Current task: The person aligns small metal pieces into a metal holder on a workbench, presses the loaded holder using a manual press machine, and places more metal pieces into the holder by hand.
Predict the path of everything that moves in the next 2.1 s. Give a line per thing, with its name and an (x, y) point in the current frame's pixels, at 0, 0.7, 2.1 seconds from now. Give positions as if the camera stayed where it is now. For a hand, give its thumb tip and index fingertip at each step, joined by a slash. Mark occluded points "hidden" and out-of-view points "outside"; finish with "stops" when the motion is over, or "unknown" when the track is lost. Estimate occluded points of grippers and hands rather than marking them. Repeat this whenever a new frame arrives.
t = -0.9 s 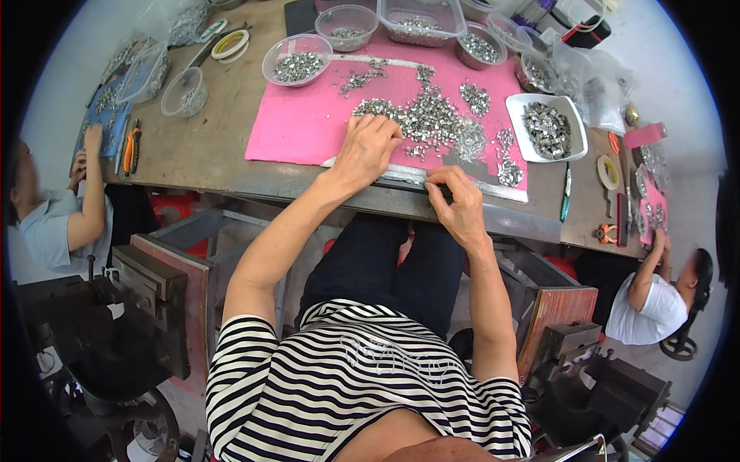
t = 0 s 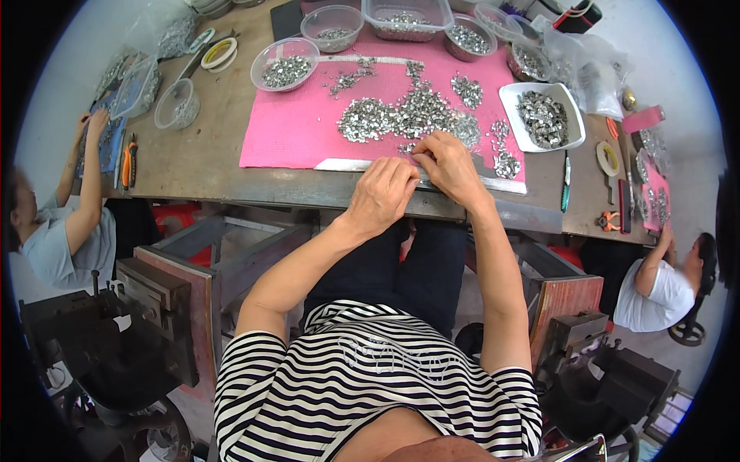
small silver metal piece: (413, 154) (423, 176) hidden
left hand: (411, 181)/(411, 175) (407, 181)/(411, 172) (386, 146)/(386, 142)
right hand: (419, 155)/(419, 149) (428, 180)/(431, 175) (424, 156)/(426, 149)

